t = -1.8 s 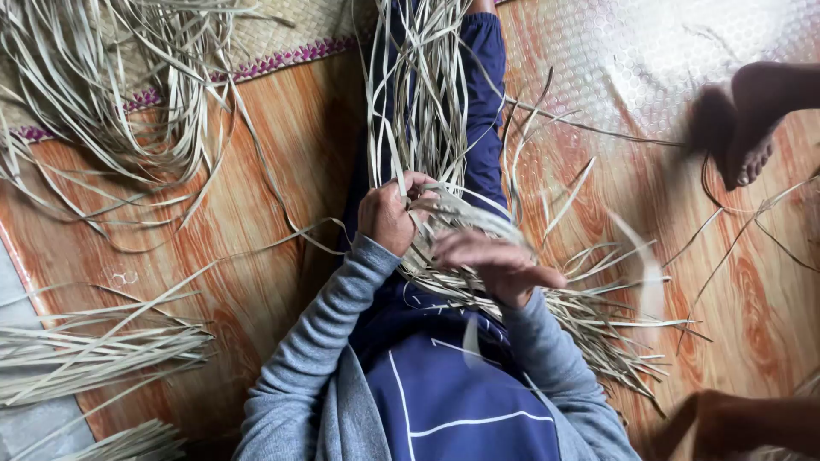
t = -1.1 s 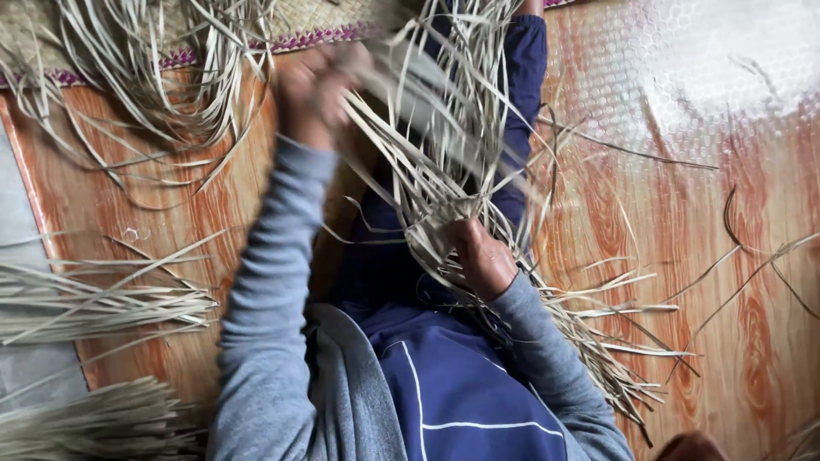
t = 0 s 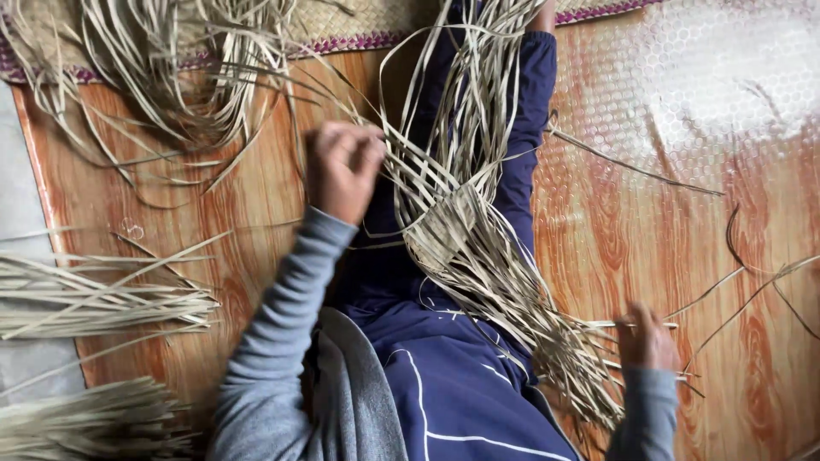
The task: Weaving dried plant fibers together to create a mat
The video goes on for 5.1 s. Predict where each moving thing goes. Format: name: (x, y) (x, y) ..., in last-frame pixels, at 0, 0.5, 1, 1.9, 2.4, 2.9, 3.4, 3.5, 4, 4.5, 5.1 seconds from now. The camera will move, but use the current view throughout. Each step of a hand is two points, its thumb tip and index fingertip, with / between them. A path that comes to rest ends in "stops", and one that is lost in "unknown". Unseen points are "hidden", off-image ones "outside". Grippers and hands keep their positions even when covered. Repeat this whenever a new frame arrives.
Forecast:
partly woven mat of dried fiber strips: (448, 230) (447, 222) (450, 222) (451, 219) (450, 223) (448, 226) (451, 227) (450, 230) (440, 230) (431, 232) (414, 225)
left hand: (381, 143)/(377, 138) (447, 178)/(441, 181) (453, 186)/(452, 184) (451, 191)/(447, 188) (452, 186)/(444, 185) (453, 188)/(450, 191) (451, 187)/(447, 189) (456, 185)/(448, 189) (430, 164)/(431, 171) (264, 84)/(262, 81) (401, 214)/(400, 218)
right hand: (619, 322)/(630, 305) (465, 207)/(468, 199) (470, 210)/(470, 204) (463, 182)/(473, 170) (464, 193)/(465, 177) (466, 210)/(471, 209) (532, 174)/(523, 174) (527, 162)/(540, 149) (447, 239)/(454, 200) (443, 239)/(461, 202) (426, 222)/(424, 219)

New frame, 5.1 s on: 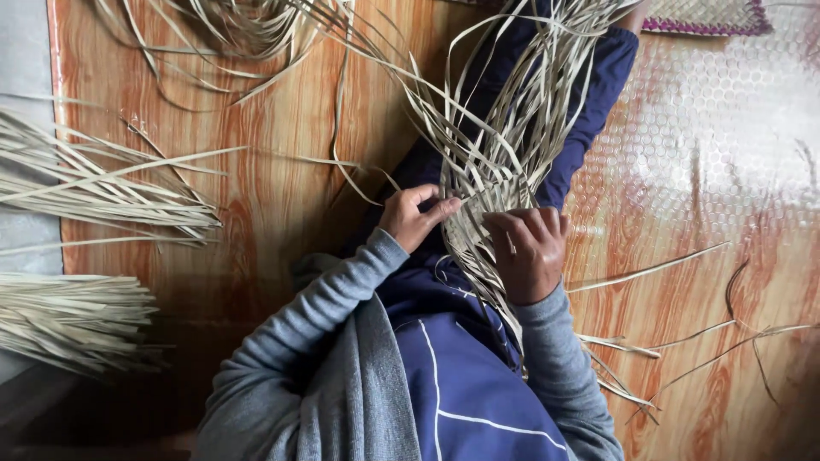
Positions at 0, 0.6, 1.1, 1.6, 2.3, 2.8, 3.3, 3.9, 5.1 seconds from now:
left hand: (457, 204)/(452, 206) (473, 210)/(453, 217) (474, 210)/(468, 216) (471, 202)/(460, 220) (475, 200)/(464, 212) (464, 196)/(453, 203) (451, 193)/(447, 206) (448, 210)/(447, 206) (450, 209)/(456, 208)
right hand: (486, 221)/(487, 217) (472, 199)/(475, 197) (479, 197)/(486, 193) (477, 178)/(483, 182) (471, 199)/(488, 192) (769, 318)/(745, 324) (628, 225)/(735, 198) (460, 209)/(460, 204) (459, 235)/(464, 235)

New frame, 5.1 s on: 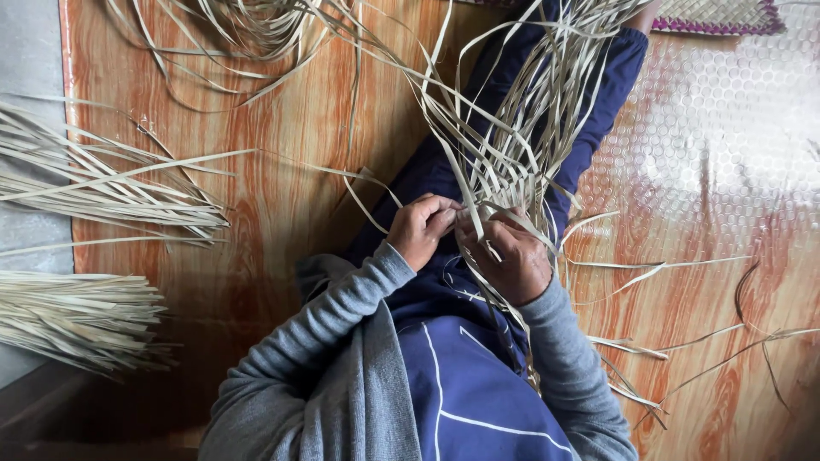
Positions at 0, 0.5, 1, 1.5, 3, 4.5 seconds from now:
partly woven mat of dried fiber strips: (479, 223) (489, 223) (494, 226) (496, 230) (491, 223) (506, 214)
left hand: (454, 211)/(461, 211) (462, 217)/(462, 216) (467, 223)/(466, 224) (468, 223)/(466, 223) (476, 223)/(469, 226) (482, 211)/(479, 215)
right hand: (464, 238)/(469, 239) (479, 235)/(493, 231) (476, 244)/(487, 246) (478, 247)/(500, 259) (470, 220)/(484, 215) (493, 239)/(514, 238)

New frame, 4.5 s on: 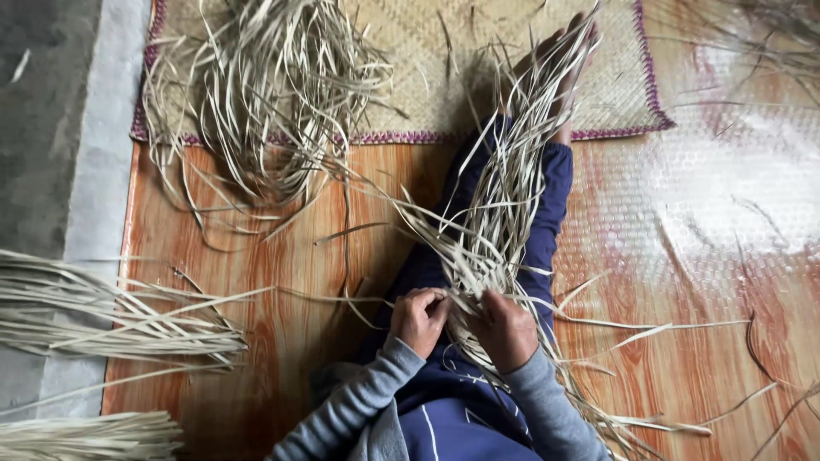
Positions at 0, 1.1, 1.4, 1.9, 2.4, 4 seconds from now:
right hand: (466, 321)/(483, 316) (462, 313)/(483, 328) (459, 326)/(479, 330) (459, 327)/(478, 327) (451, 314)/(455, 285) (445, 293)/(462, 290)

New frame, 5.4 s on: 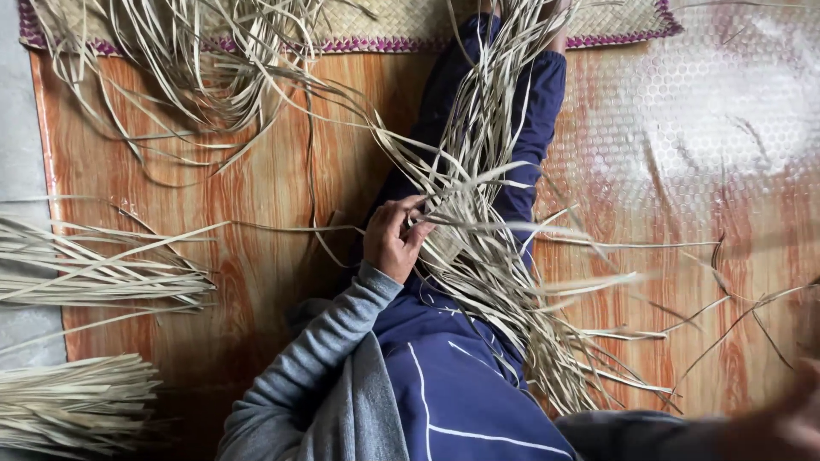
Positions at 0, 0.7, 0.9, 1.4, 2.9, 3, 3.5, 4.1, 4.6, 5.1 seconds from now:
left hand: (435, 220)/(426, 197) (342, 114)/(337, 133) (262, 75)/(272, 81) (407, 236)/(404, 229) (418, 140)/(404, 94) (423, 133)/(419, 113) (392, 256)/(389, 277) (469, 63)/(461, 62) (459, 123)/(420, 98) (390, 185)/(388, 165)
right hand: (818, 367)/(811, 373) (436, 272)/(448, 222) (436, 268)/(450, 224) (445, 259)/(455, 220) (445, 267)/(458, 234) (446, 268)/(459, 234) (443, 269)/(456, 233) (440, 278)/(450, 237) (443, 278)/(454, 244) (470, 278)/(493, 242)

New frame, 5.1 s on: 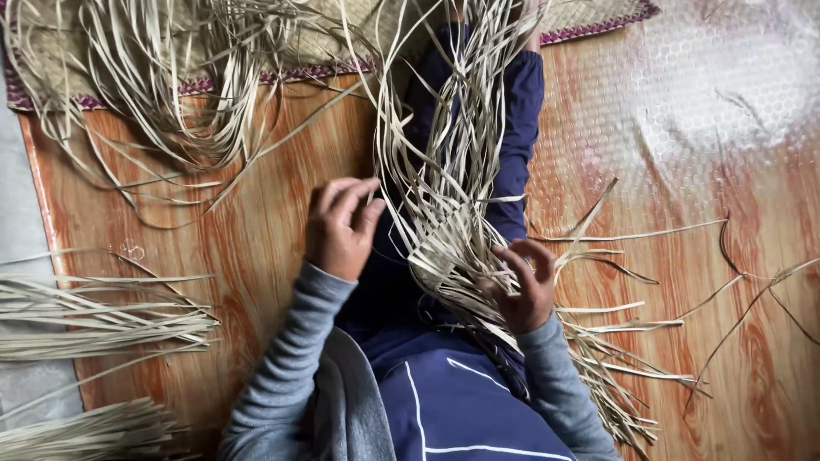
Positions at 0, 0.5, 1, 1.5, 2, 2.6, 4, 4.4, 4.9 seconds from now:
partly woven mat of dried fiber strips: (448, 254) (444, 262) (436, 267) (444, 268) (440, 264) (433, 259) (424, 258) stops
left hand: (384, 202)/(380, 183) (452, 208)/(448, 209) (446, 219)/(435, 223) (457, 214)/(438, 225) (477, 221)/(455, 226) (342, 57)/(341, 41) (409, 189)/(456, 198) (420, 121)/(434, 129) (299, 48)/outside
right hand: (475, 285)/(495, 246) (462, 237)/(463, 236) (443, 270)/(439, 260) (462, 315)/(491, 244) (440, 319)/(468, 265) (463, 303)/(455, 268) (454, 302)/(451, 267) stops

